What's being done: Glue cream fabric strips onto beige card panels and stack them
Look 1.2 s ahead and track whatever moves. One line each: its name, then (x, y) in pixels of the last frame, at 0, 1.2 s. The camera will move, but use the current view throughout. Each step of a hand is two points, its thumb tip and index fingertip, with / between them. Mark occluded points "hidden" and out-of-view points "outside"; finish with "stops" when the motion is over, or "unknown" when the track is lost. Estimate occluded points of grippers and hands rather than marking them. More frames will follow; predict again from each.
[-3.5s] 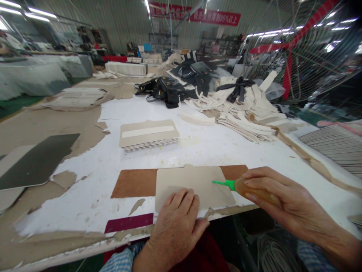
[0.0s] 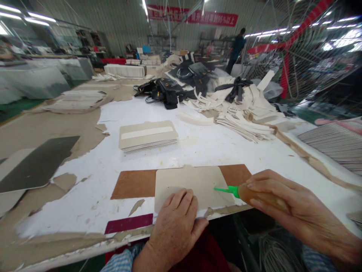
glue bottle with green nozzle: (259, 196) (194, 195)
left hand: (206, 220)/(197, 200) (208, 225)/(194, 209)
right hand: (250, 198)/(242, 193) (191, 194)/(186, 191)

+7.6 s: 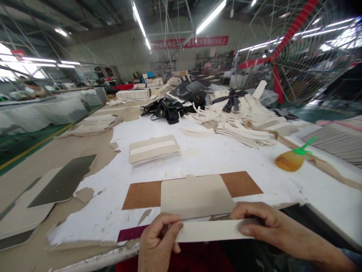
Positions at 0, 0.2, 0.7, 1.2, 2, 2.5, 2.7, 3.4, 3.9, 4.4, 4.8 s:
cream fabric strip: (210, 230) (207, 216) (195, 196) (194, 194) (193, 193) (193, 192) (193, 192) (193, 192) (194, 194) stops
left hand: (182, 220)/(179, 223) (179, 214)/(175, 215) (172, 200)/(165, 192) (170, 194)/(163, 190) (168, 193)/(164, 191) (169, 192)/(164, 190) (168, 193)/(163, 191) (169, 193)/(162, 191) (165, 194)/(164, 191) (163, 196)/(164, 190) (163, 197)/(165, 191)
right hand: (239, 230)/(236, 230) (235, 211)/(235, 211) (223, 188)/(225, 189) (222, 187)/(225, 190) (221, 187)/(223, 189) (222, 187)/(223, 189) (222, 187)/(224, 189) (221, 188)/(224, 189) (220, 191)/(224, 193) (219, 193)/(226, 195) (220, 193)/(227, 195)

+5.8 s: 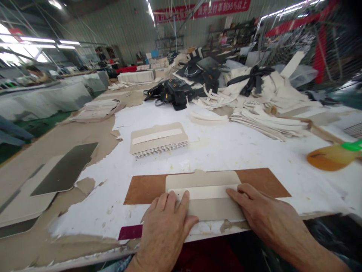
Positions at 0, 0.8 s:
left hand: (188, 215)/(185, 193) (176, 216)/(171, 194)
right hand: (249, 201)/(229, 190) (249, 198)/(238, 185)

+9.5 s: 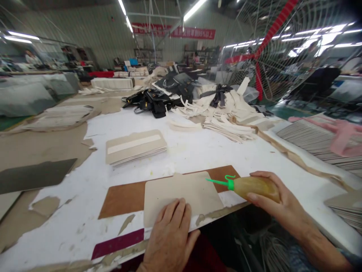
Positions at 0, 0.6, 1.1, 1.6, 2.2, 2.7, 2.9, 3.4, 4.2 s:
glue bottle with green nozzle: (255, 188) (246, 191) (243, 192) (237, 192) (244, 194) (202, 192) (192, 195) (184, 198) (192, 198)
left hand: (198, 227)/(190, 207) (197, 227)/(190, 207) (198, 229)/(191, 208) (197, 228)/(190, 208) (198, 228)/(191, 208) (199, 236)/(188, 210) stops
right hand: (245, 191)/(251, 178) (239, 194)/(241, 182) (234, 196)/(234, 189) (232, 196)/(227, 187) (236, 198)/(235, 188) (195, 197)/(201, 182) (184, 199)/(188, 187) (179, 201)/(179, 189) (184, 202)/(188, 189)

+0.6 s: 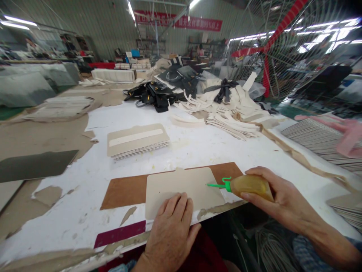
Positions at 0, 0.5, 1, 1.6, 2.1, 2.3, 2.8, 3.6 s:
glue bottle with green nozzle: (250, 187) (247, 188) (241, 188) (248, 190) (204, 187) (193, 190) (185, 192) (194, 193)
left hand: (198, 221)/(192, 201) (199, 222)/(192, 202) (199, 221)/(192, 202) (200, 222)/(192, 202) (201, 229)/(190, 204) stops
right hand: (242, 190)/(244, 178) (238, 192)/(239, 185) (236, 192)/(231, 183) (240, 194)/(240, 184) (198, 191)/(204, 177) (187, 193)/(191, 181) (181, 195)/(182, 183) (187, 196)/(191, 184)

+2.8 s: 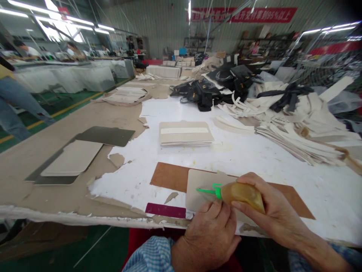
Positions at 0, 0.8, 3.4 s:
glue bottle with green nozzle: (242, 196) (251, 200) outside
right hand: (235, 196)/(236, 185) (242, 200)/(245, 189) (235, 120)/(238, 122)

